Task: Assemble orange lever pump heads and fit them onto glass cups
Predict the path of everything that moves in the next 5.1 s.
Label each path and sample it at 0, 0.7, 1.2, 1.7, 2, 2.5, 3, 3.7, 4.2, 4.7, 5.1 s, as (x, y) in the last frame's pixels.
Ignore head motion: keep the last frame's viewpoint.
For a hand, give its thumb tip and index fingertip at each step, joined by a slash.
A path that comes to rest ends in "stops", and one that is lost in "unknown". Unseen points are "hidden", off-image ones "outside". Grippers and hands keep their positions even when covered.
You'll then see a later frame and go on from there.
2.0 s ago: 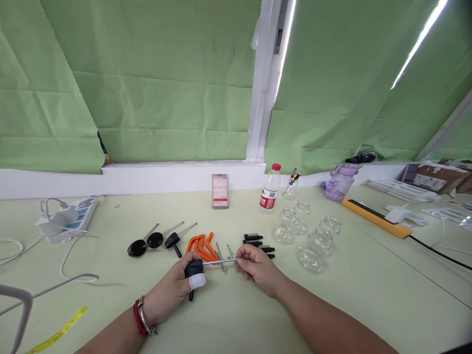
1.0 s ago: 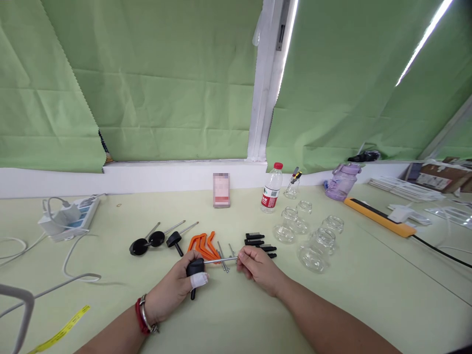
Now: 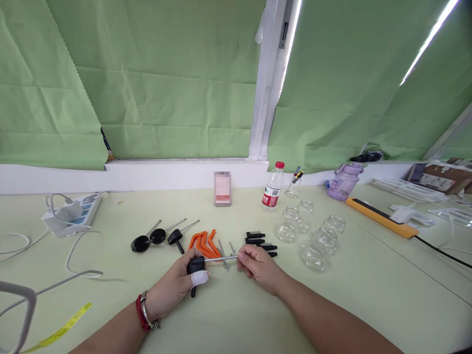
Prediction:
black pump head with metal rod: (196, 265) (195, 265) (195, 265) (196, 266) (195, 266) (195, 265) (196, 265) (195, 266) (195, 267) (195, 267) (158, 241)
left hand: (208, 273)/(206, 263) (209, 273)/(205, 267) (209, 273)/(205, 267) (210, 274)/(205, 267) (210, 273)/(205, 266) (209, 274)/(206, 265) (209, 274)/(206, 265) (209, 273)/(206, 265) (209, 273)/(207, 264) (210, 273)/(207, 266) (171, 235)/(164, 238)

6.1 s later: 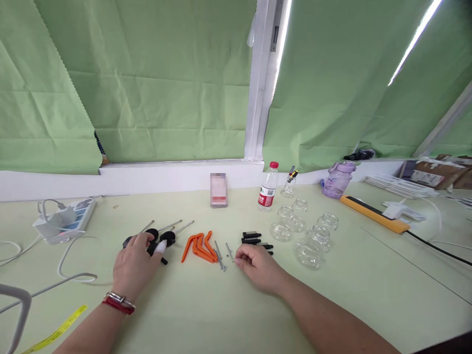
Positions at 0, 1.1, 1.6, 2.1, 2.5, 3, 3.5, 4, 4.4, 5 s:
black L-shaped plastic spout: (268, 253) (248, 274) (235, 283) (222, 283) (215, 291) (213, 293) (212, 292) (210, 298) (208, 306) (207, 298)
small metal spring: hidden (255, 244) (253, 257) (254, 266) (230, 274) (231, 272) (232, 270) (243, 269) stops
left hand: (161, 242)/(153, 240) (198, 281)/(195, 287) (217, 305)/(234, 284) (217, 303)/(226, 304) (210, 311)/(227, 303) (205, 315)/(224, 306) (202, 317)/(222, 308) (201, 314)/(221, 311) (202, 304)/(212, 311) (210, 305)/(219, 291)
right hand: (237, 259)/(239, 264) (254, 279)/(253, 275) (250, 267)/(246, 262) (259, 270)/(253, 270) (233, 277)/(224, 276) (233, 276)/(222, 279) (236, 271)/(226, 273) (244, 268)/(240, 267) (247, 268)/(245, 269) (248, 269)/(246, 270)

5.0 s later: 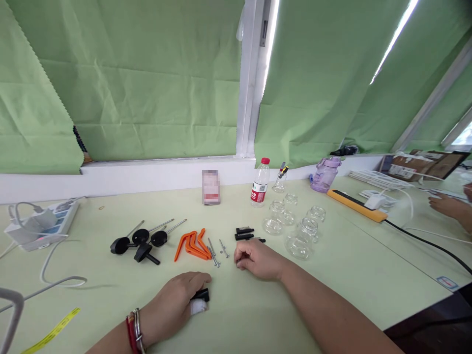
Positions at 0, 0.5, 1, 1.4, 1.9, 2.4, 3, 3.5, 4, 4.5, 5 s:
black L-shaped plastic spout: (201, 295) (205, 282) (215, 280) (215, 278) (214, 277) (214, 278) (215, 279) (217, 279) stops
small metal spring: (238, 265) (239, 265) (239, 265) (239, 264) (239, 263) (239, 264) (238, 266) (236, 263) (222, 269) (232, 263) (241, 257)
left hand: (205, 302)/(213, 287) (213, 286)/(214, 284) (227, 274)/(223, 269) (224, 277)/(221, 270) (225, 278)/(221, 270) (224, 277)/(221, 270) (224, 274)/(224, 267) (226, 278)/(225, 270) (229, 282)/(228, 275) (229, 282)/(228, 275) (228, 282)/(226, 272)
right hand: (242, 263)/(240, 265) (241, 263)/(239, 263) (241, 263)/(238, 263) (240, 262)/(238, 263) (239, 261)/(238, 261) (242, 265)/(243, 262) (240, 266)/(237, 270) (238, 261)/(236, 267) (226, 270)/(219, 272) (227, 270)/(219, 276) (239, 249)/(237, 254)

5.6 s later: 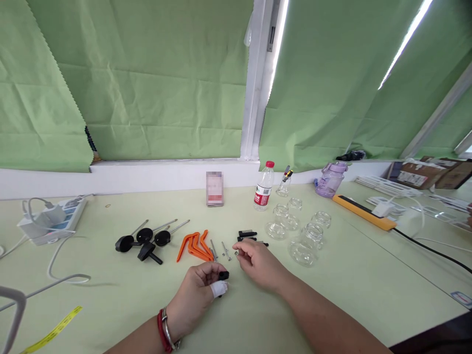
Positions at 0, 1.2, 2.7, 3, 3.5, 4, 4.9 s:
black L-shaped plastic spout: (222, 280) (221, 280) hidden hidden (173, 282) stops
black L-shaped plastic spout: (264, 244) (264, 244) (255, 246) (253, 254) (233, 287) (218, 288) (214, 287)
small metal spring: hidden hidden hidden hidden (258, 242) (256, 243) (232, 259)
left hand: (230, 286)/(228, 276) (233, 285)/(231, 280) (168, 275)/(181, 270) (175, 272)/(188, 271) (221, 299)/(232, 290) (223, 285)/(226, 287) (222, 286)/(225, 285)
right hand: (241, 256)/(233, 253) (226, 283)/(224, 286) (258, 253)/(252, 247) (258, 257)/(251, 254) (232, 294)/(229, 293) (260, 243)/(255, 244) (243, 260)/(229, 262)

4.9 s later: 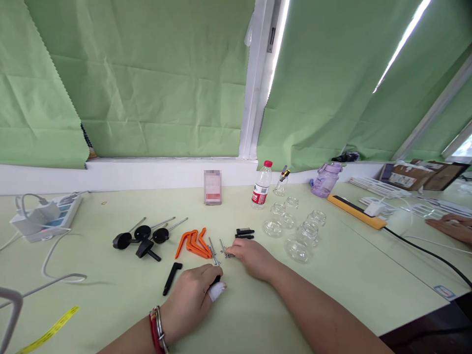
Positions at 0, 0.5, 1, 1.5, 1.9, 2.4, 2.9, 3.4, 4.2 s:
small metal spring: (230, 256) (232, 260) (231, 257) (240, 252) (240, 252) (240, 252) (240, 251) (246, 245) (240, 255)
left hand: (221, 281)/(223, 281) (221, 283)/(224, 280) (220, 283)/(224, 282) (222, 289)/(224, 283) (223, 291)/(222, 285) (222, 292)/(217, 293) stops
right hand: (241, 257)/(227, 258) (239, 259)/(230, 265) (237, 257)/(228, 262) (245, 249)/(238, 251) (245, 249)/(238, 253) (246, 249)/(239, 252) (245, 248)/(238, 250) (247, 250)/(244, 249) (241, 253)/(240, 260)

